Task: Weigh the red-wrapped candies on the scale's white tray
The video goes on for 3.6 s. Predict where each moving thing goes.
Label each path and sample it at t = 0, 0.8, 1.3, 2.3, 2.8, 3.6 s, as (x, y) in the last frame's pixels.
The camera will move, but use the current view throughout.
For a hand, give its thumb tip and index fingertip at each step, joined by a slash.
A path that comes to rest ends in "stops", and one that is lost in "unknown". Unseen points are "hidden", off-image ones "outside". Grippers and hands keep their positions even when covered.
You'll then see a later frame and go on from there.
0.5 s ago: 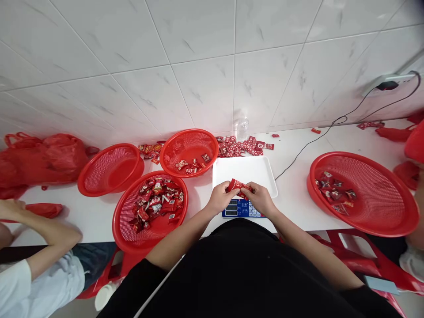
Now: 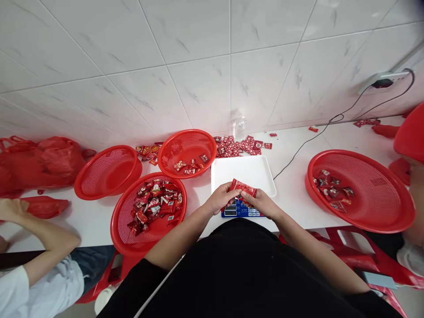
red candy packet: (244, 188) (244, 190) (301, 179) hidden hidden hidden
small red wrapped candy: hidden hidden (219, 215) (229, 185) stops
left hand: (242, 190)/(240, 193) (243, 190)/(244, 196) (229, 196)/(229, 199) (205, 185)/(203, 179) (154, 210)/(136, 215) (173, 205)/(161, 207)
right hand: (240, 192)/(244, 202) (240, 194)/(242, 203) (301, 177)/(299, 181) (261, 194)/(259, 191) (256, 198)/(254, 193) (254, 197)/(252, 194)

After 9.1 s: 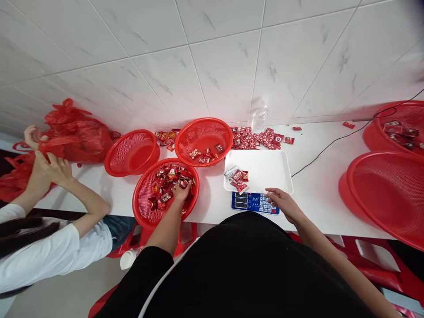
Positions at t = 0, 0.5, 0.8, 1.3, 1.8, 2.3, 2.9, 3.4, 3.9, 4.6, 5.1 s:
silver-white candy packet: (231, 171) (231, 171) (231, 171) (231, 171) (231, 171) (231, 171) (231, 171) (231, 171) (231, 171) (231, 171) (241, 174)
bunch of red-and-white candy packets: (238, 181) (238, 181) (238, 181) (238, 181) (238, 181) (238, 181) (238, 181) (243, 179) (245, 180) (242, 178) (249, 171)
small red wrapped candy: hidden hidden hidden hidden hidden (198, 169) (244, 169) (231, 169) (228, 171) (225, 177) (227, 176)
right hand: (268, 194)/(265, 191) (266, 195)/(264, 191) (268, 194)/(265, 191) (265, 194)/(262, 191) (265, 195)/(262, 191) (264, 193)/(261, 190) (257, 189)/(254, 184) (246, 190)/(240, 180) (252, 192)/(248, 182) (238, 187)/(235, 174) (247, 172)/(244, 167)

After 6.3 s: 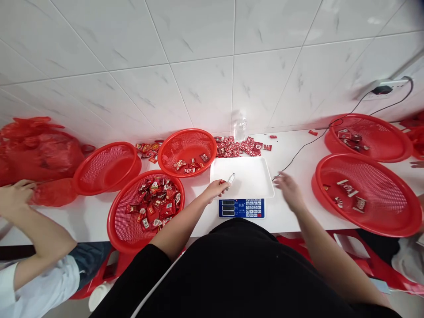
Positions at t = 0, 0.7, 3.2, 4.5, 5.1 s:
silver-white candy packet: (231, 178) (242, 196) (325, 182) stops
small red wrapped candy: (221, 183) (237, 197) hidden hidden hidden
bunch of red candy packets: hidden hidden hidden (163, 211) (186, 193)
left hand: (229, 186)/(226, 187) (241, 203)/(239, 185) (175, 201)/(169, 202) (171, 202)/(171, 202) (189, 191)/(188, 185)

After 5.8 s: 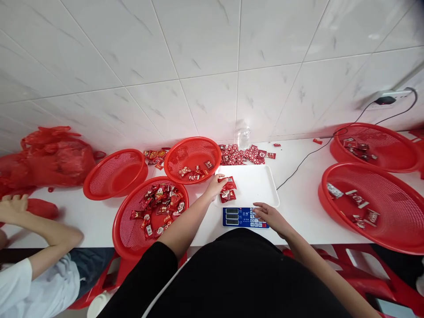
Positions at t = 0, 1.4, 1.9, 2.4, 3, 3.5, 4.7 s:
right hand: (256, 208)/(251, 206) (251, 209)/(246, 206) (251, 210)/(246, 206) (251, 210)/(248, 207) (251, 209)/(247, 206) (251, 208)/(247, 205) (246, 206)/(244, 196)

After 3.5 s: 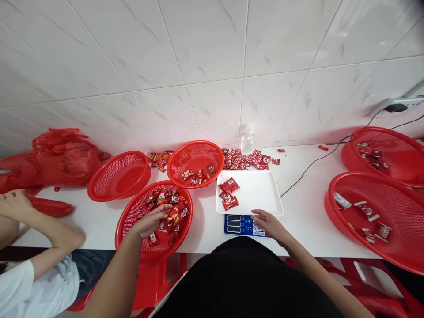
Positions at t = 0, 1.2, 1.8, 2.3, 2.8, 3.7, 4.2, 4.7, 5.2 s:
red packet with yellow print: hidden (241, 200) (244, 191) (244, 191) (244, 191) (244, 191) (244, 191) (242, 192) (254, 191)
small red-and-white patterned packet: hidden (221, 198) (228, 198) (228, 199) (228, 199) (228, 199) (228, 199) (229, 199) (220, 198)
small dark red candy: hidden hidden hidden hidden hidden (237, 218) (230, 222) (224, 214) (219, 207)
right hand: (254, 216)/(250, 212) (249, 213)/(247, 203) (247, 213)/(243, 205) (253, 221)/(249, 217) (250, 220)/(246, 217) (244, 225)/(239, 221) (245, 220)/(242, 223) (241, 202)/(240, 188) (256, 194)/(253, 187)

